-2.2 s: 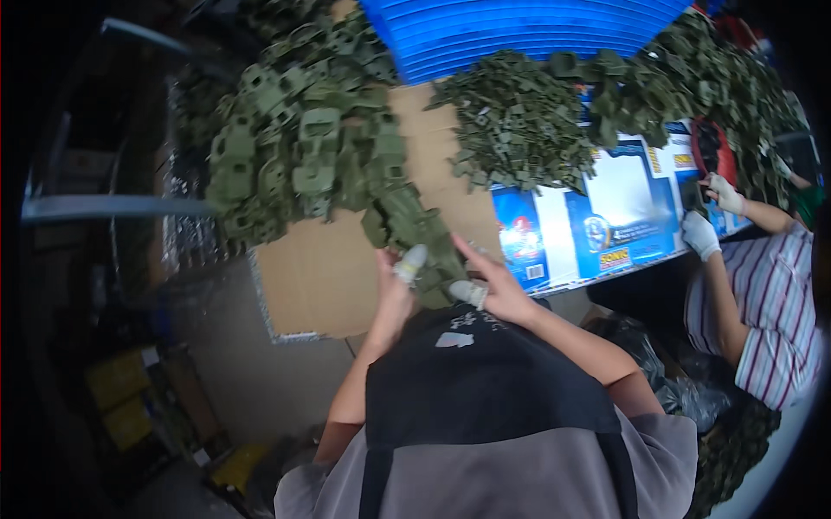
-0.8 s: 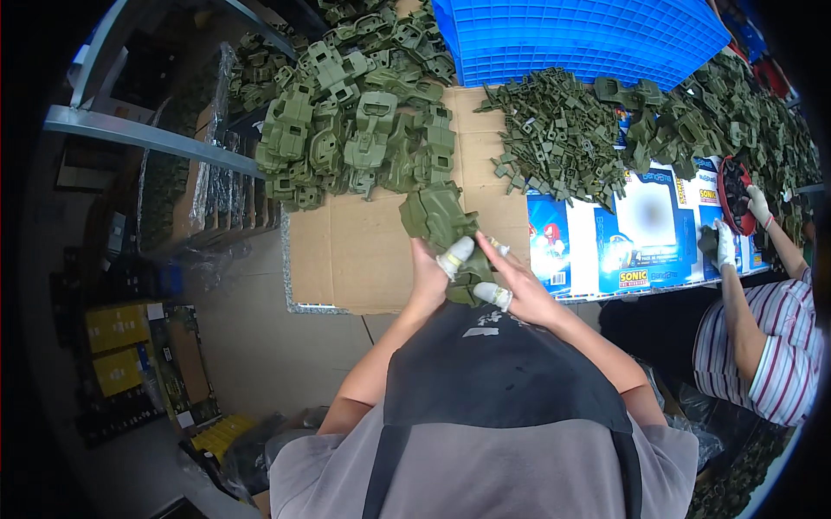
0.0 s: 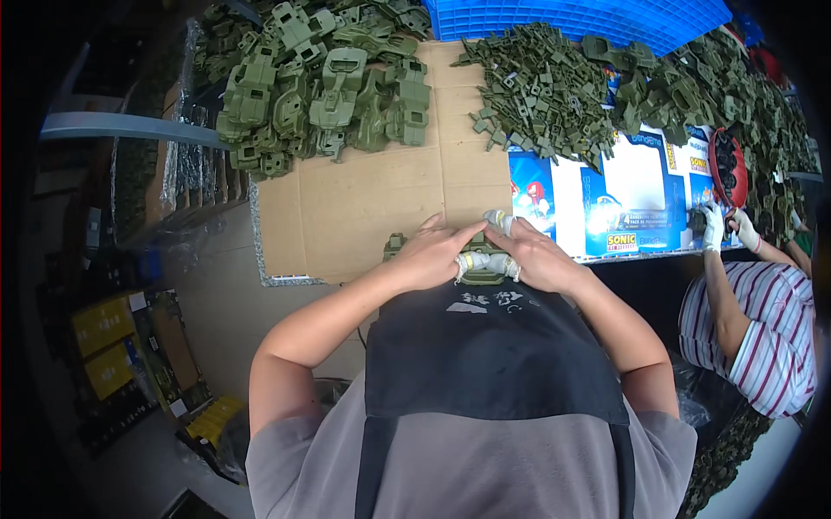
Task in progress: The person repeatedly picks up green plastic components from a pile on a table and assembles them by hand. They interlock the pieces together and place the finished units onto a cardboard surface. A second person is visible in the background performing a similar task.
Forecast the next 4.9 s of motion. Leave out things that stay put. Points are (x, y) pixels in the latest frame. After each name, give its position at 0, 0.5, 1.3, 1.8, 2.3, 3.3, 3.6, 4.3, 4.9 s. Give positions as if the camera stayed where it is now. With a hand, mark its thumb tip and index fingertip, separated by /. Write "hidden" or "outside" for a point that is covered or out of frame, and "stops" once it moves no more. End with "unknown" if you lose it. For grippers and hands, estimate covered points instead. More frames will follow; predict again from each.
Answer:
green plastic toy vehicle body: (461, 256) (452, 262) (455, 250) (438, 249) (473, 205) (557, 207) (652, 184) (649, 169) (649, 169)
green plastic body shell half: (410, 106) (410, 106) (410, 106) (410, 106) (410, 106) (410, 106) (410, 106) (450, 162) (441, 188)
left hand: (452, 264)/(483, 220) (450, 266)/(476, 224) (458, 247)/(471, 184) (430, 266)/(438, 211) (442, 224)/(380, 150) (502, 223)/(483, 148) (430, 120)/(407, 79) (409, 181)/(422, 167) (428, 221)/(420, 156)
right hand: (500, 262)/(492, 225) (499, 264)/(486, 225) (498, 250)/(487, 223) (445, 262)/(430, 212) (488, 206)/(490, 138) (595, 238)/(606, 210) (642, 208)/(665, 212) (465, 220)/(469, 162) (498, 210)/(523, 148)

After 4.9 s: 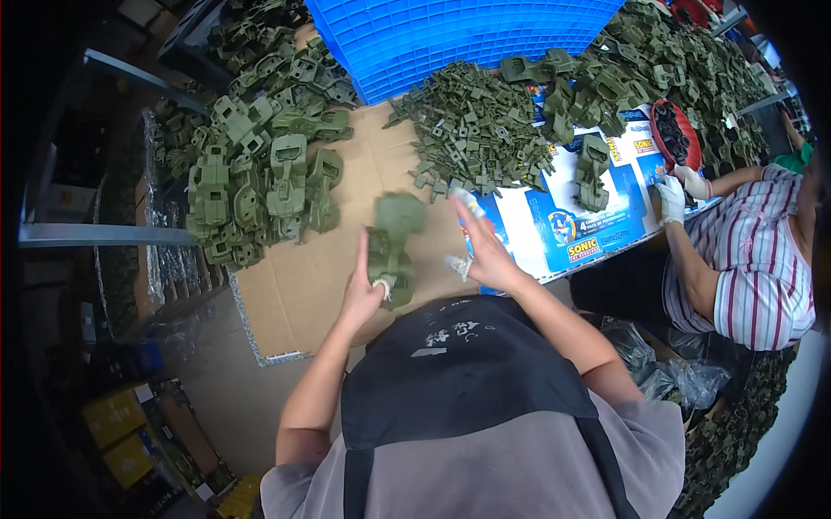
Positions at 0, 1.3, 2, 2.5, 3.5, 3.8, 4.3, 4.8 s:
green plastic body shell half: (392, 253) (377, 286) (401, 300) (382, 265) (418, 291) (417, 298) (381, 273) (379, 266)
green plastic body shell half: (399, 221) (442, 246) (442, 246) (442, 246) (442, 246) (442, 246) (433, 240) (392, 262)
small green plastic clip: hidden (415, 230) (427, 256) hidden hidden hidden hidden hidden
left hand: (390, 284)/(369, 226) (381, 269)/(385, 244) (416, 295)/(411, 261) (370, 243)/(374, 231) (406, 267)/(425, 264) (414, 264)/(427, 259) (366, 254)/(380, 254) (394, 259)/(360, 238)
right hand: (450, 259)/(457, 197) (430, 235)/(433, 218) (446, 269)/(424, 261) (490, 217)/(485, 189) (471, 310)/(446, 313) (471, 312)/(441, 318) (458, 261)/(451, 225) (418, 297)/(410, 251)

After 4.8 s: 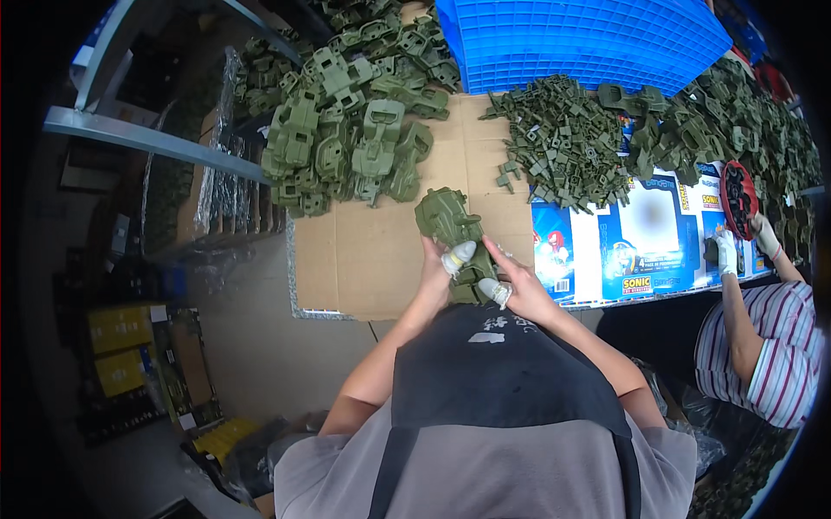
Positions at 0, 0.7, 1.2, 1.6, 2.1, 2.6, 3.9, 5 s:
green plastic body shell half: (453, 247) (477, 275) (482, 302) (491, 291) (489, 295) (503, 270) (659, 199) (655, 203)
green plastic body shell half: (465, 247) (496, 274) (499, 302) (491, 289) (493, 294) (514, 265) (660, 200) hidden
green plastic body shell half: (377, 143) (377, 143) (377, 143) (377, 143) (377, 143) (377, 143) (389, 148) (424, 250)
green plastic body shell half: hidden hidden hidden hidden hidden hidden (393, 143) (494, 239)
left hand: (469, 244)/(437, 216) (484, 276)/(488, 222) (487, 306)/(508, 262) (459, 306)/(455, 260) (463, 309)/(471, 265) (503, 283)/(500, 227) (371, 192)/(363, 150) (442, 283)/(404, 234)
right hand: (483, 286)/(485, 240) (520, 290)/(515, 245) (517, 305)/(508, 276) (538, 293)/(532, 257) (492, 295)/(465, 255) (523, 286)/(516, 217) (635, 239)/(663, 216) (507, 193)/(513, 174)

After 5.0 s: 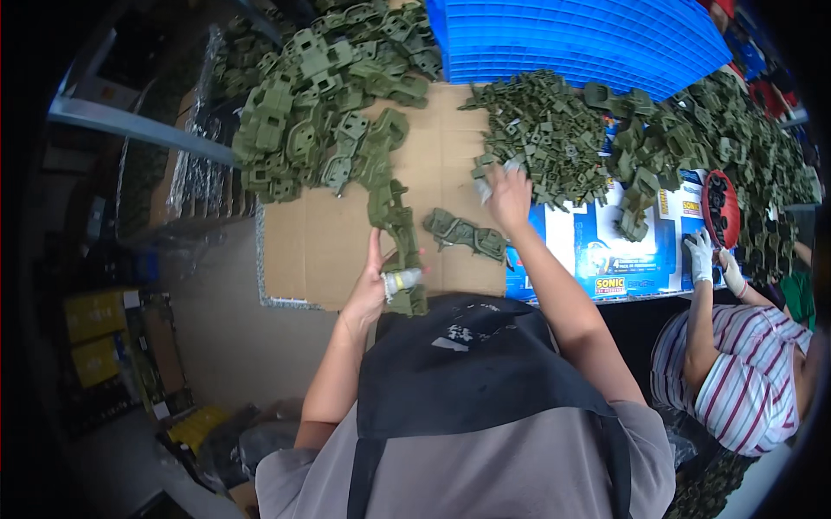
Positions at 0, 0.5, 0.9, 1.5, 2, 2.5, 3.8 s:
green plastic body shell half: (396, 240) (429, 259) (435, 275) (428, 277) (405, 250) (408, 253) (413, 274)
small green plastic clip: (486, 165) (462, 229) (468, 242) hidden hidden hidden hidden
left hand: (412, 275)/(376, 222) (452, 253)/(430, 214) (464, 273)/(460, 233) (446, 276)/(447, 243) (404, 226)/(421, 231) (403, 229)/(422, 241) (409, 252)/(425, 254)
right hand: (485, 186)/(493, 168) (488, 241)/(476, 225) (501, 257)/(475, 239) (479, 256)/(470, 239) (543, 205)/(555, 200) (544, 203)/(552, 199) (457, 301)/(431, 276)

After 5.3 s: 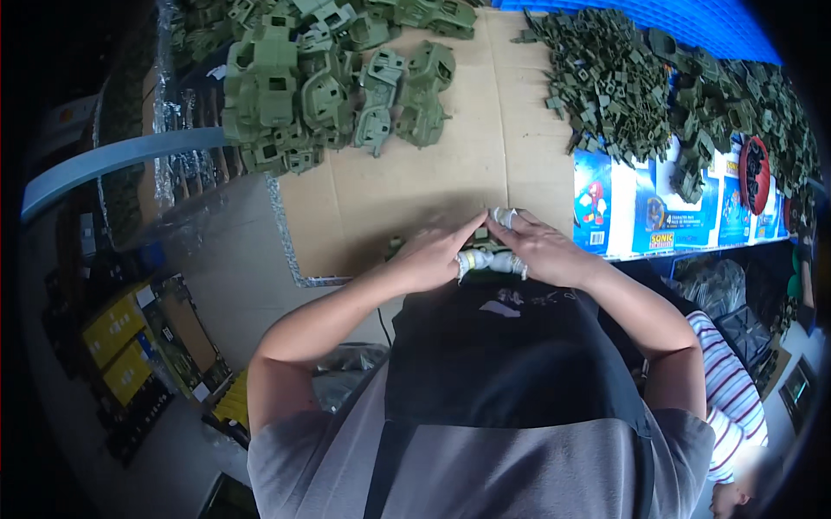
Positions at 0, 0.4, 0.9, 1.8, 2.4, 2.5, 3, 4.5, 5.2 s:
green plastic body shell half: (461, 250) (464, 266) (465, 264) (491, 262) (502, 245) (508, 268) (532, 240) (703, 179) (703, 179)
green plastic body shell half: (478, 247) (476, 262) (476, 262) (494, 261) (516, 250) (522, 272) (539, 244) (703, 179) (703, 179)
green plastic body shell half: (425, 93) (425, 93) (425, 93) (425, 93) (425, 93) (425, 93) (425, 93) (452, 103) (490, 201)
green plastic body shell half: hidden hidden hidden hidden hidden hidden hidden (463, 101) (501, 200)
left hand: (454, 259)/(484, 210) (460, 275)/(487, 236) (460, 278)/(488, 233) (464, 277)/(470, 233) (501, 240)/(496, 178) (500, 259)/(510, 214) (480, 260)/(477, 173) (437, 145)/(422, 98) (486, 233)/(456, 168)
right hand: (517, 247)/(486, 210) (513, 271)/(487, 239) (496, 271)/(489, 244) (496, 264)/(466, 224) (529, 246)/(560, 187) (532, 268)/(540, 215) (551, 254)/(566, 218) (633, 186)/(654, 158) (512, 242)/(517, 181)

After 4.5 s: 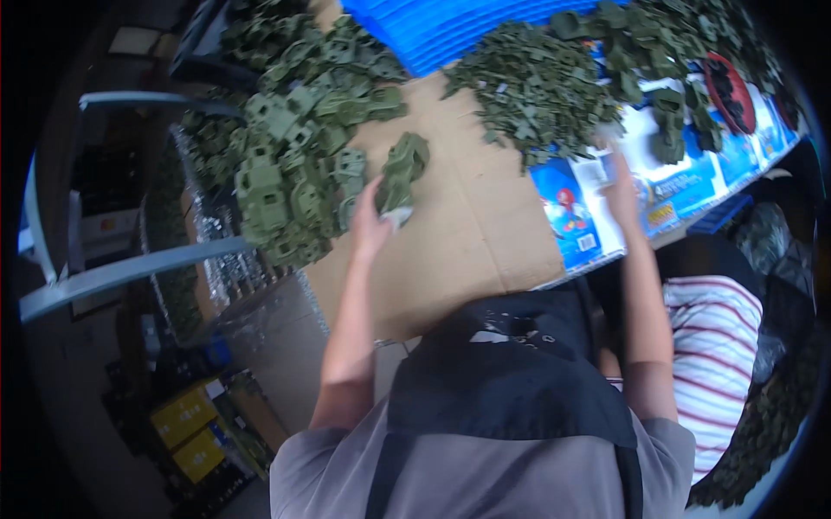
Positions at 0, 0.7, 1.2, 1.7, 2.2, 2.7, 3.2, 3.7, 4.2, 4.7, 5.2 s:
green plastic body shell half: (401, 173) (448, 241) (409, 262) (451, 279) (459, 299) (449, 278) (449, 278) (478, 294) (480, 296) (412, 266) (436, 260)
green plastic body shell half: (405, 169) (454, 237) (478, 234) (478, 234) (478, 234) (478, 234) (478, 234) (478, 234) (478, 234) (474, 219) (445, 263)
small green plastic clip: hidden hidden (532, 146) (492, 247) (495, 256) hidden hidden hidden hidden hidden hidden
left hand: (404, 211)/(379, 177) (461, 271)/(415, 224) (385, 252)/(418, 239) (472, 270)/(471, 234) (487, 296)/(486, 255) (464, 267)/(457, 238) (436, 250)/(461, 250) (489, 257)/(495, 256) (487, 264)/(489, 261) (401, 254)/(399, 242) (451, 248)/(428, 228)
right hand: (593, 175)/(595, 136) (487, 272)/(471, 217) (542, 163)/(532, 153) (507, 255)/(501, 240) (523, 270)/(499, 256) (527, 211)/(517, 193) (532, 266)/(515, 253) (531, 319)/(499, 318) (524, 326)/(499, 326) (493, 250)/(492, 209) (477, 299)/(464, 250)

